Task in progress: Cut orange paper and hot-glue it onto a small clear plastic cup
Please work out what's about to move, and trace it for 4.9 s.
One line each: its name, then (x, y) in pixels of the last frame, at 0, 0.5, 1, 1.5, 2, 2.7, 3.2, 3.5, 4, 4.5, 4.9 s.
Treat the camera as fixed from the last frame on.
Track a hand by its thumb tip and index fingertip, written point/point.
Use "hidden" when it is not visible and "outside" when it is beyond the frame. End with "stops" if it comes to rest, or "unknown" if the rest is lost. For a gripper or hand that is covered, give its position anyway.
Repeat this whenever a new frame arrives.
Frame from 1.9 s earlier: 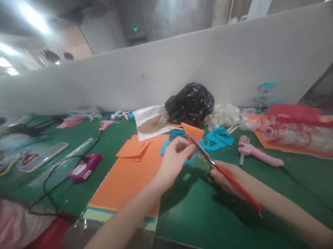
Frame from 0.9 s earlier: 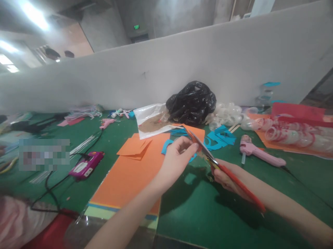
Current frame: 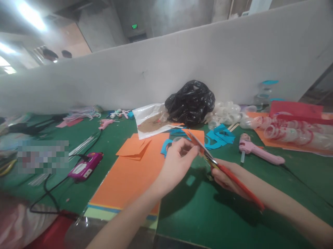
scissors with red and yellow handles: (215, 164) (215, 164) (215, 164) (215, 164) (215, 163) (214, 163) (213, 165) (224, 152) (219, 153) (234, 141) (221, 145)
small orange paper piece: (196, 138) (196, 139) (196, 140) (196, 140) (197, 141) (197, 141) (197, 141) (194, 145) (197, 147) stops
left hand: (198, 147)/(196, 154) (196, 146)/(196, 153) (199, 148)/(198, 156) (196, 144)/(193, 154) (197, 146)/(195, 155) (196, 145)/(193, 156) (197, 146)/(194, 155) (199, 147)/(195, 158) (202, 149)/(197, 158) (211, 170)/(213, 165) (205, 165)/(207, 158)
right hand: (207, 171)/(217, 179) (205, 172)/(218, 179) (207, 176)/(215, 181) (206, 173)/(220, 183) (212, 173)/(219, 184) (206, 170)/(218, 182) (199, 170)/(214, 179) (208, 156)/(220, 168) (205, 159)/(209, 162) (215, 147)/(224, 152) (212, 156)/(219, 153)

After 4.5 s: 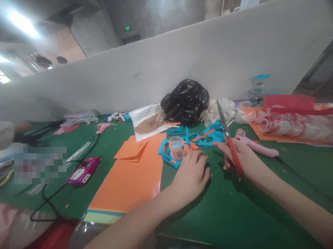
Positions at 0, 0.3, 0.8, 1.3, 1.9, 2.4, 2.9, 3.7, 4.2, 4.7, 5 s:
scissors with red and yellow handles: (228, 138) (216, 142) (213, 144) (213, 145) (213, 145) (213, 147) (214, 149) (215, 155) stops
small orange paper piece: (194, 147) (193, 147) (197, 147) (208, 158) (208, 163) (207, 160) (212, 167) (205, 156) (203, 152) (203, 148) (208, 150)
left hand: (208, 167)/(210, 162) (202, 163)/(204, 156) (195, 166)/(206, 156) (205, 161)/(208, 163) (203, 163)/(214, 160) (203, 163)/(212, 150) (204, 168)/(222, 159) (201, 155)/(192, 133) (202, 155)/(196, 135) (201, 151)/(192, 137) (201, 152)/(197, 141)
right hand: (210, 144)/(219, 149) (208, 153)/(215, 150) (212, 148)/(208, 149) (211, 152)/(209, 148) (211, 147)/(207, 146) (216, 147)/(211, 148) unknown

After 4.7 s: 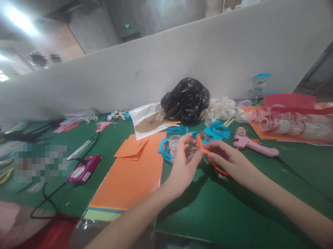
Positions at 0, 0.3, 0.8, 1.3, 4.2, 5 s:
small orange paper piece: (202, 147) (208, 148) (207, 150) (207, 154) (209, 172) (209, 172)
pink hot glue gun: (249, 142) (249, 142) (249, 142) (249, 142) hidden (220, 142)
small clear plastic cup: (175, 145) (175, 145) (175, 145) (175, 145) (180, 146) (188, 153)
left hand: (201, 150)/(192, 136) (201, 150)/(196, 139) (201, 153)/(202, 147) (203, 156)/(199, 148) (185, 148)/(178, 146) (195, 156)/(190, 150)
right hand: (205, 152)/(203, 151) (211, 144)/(207, 153) (207, 150)/(206, 143) (206, 153)/(207, 149) unknown

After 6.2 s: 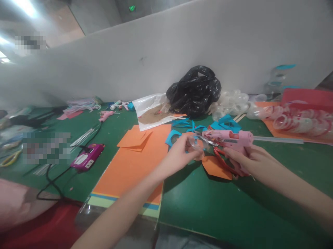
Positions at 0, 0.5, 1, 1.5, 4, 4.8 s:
pink hot glue gun: (233, 138) (233, 138) (233, 138) (249, 131) hidden (236, 141)
small clear plastic cup: (196, 147) (196, 147) (196, 147) (196, 146) (190, 141) (188, 140)
left hand: (202, 151)/(195, 145) (202, 151)/(195, 145) (203, 151)/(195, 146) (201, 151)/(193, 146) (195, 145)/(186, 143) (194, 146)/(189, 143)
right hand: (220, 149)/(239, 170) (220, 148)/(240, 171) (222, 149)/(236, 167) (234, 143)/(242, 159) unknown

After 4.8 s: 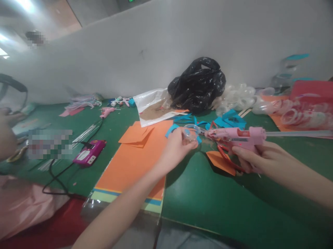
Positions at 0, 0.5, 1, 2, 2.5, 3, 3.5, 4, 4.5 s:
pink hot glue gun: (241, 136) (238, 137) (238, 137) (238, 138) (238, 138) (227, 132) (216, 126) (213, 128) (212, 128)
right hand: (228, 148)/(251, 169) (227, 148)/(248, 168) (226, 148)/(245, 169) (225, 149)/(243, 170) (226, 149)/(239, 168) unknown

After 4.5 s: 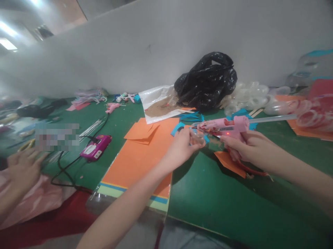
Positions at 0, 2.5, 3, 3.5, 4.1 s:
small orange paper piece: (229, 163) (219, 156) (208, 123) (203, 121) (200, 128)
pink hot glue gun: (229, 127) (287, 155) stops
left hand: (204, 145)/(198, 143) (201, 145)/(198, 138) (188, 132)/(189, 134) (189, 117)/(186, 127) (188, 126)/(185, 133)
right hand: (217, 136)/(236, 159) (231, 163)/(231, 169) (208, 114)/(208, 123) unknown

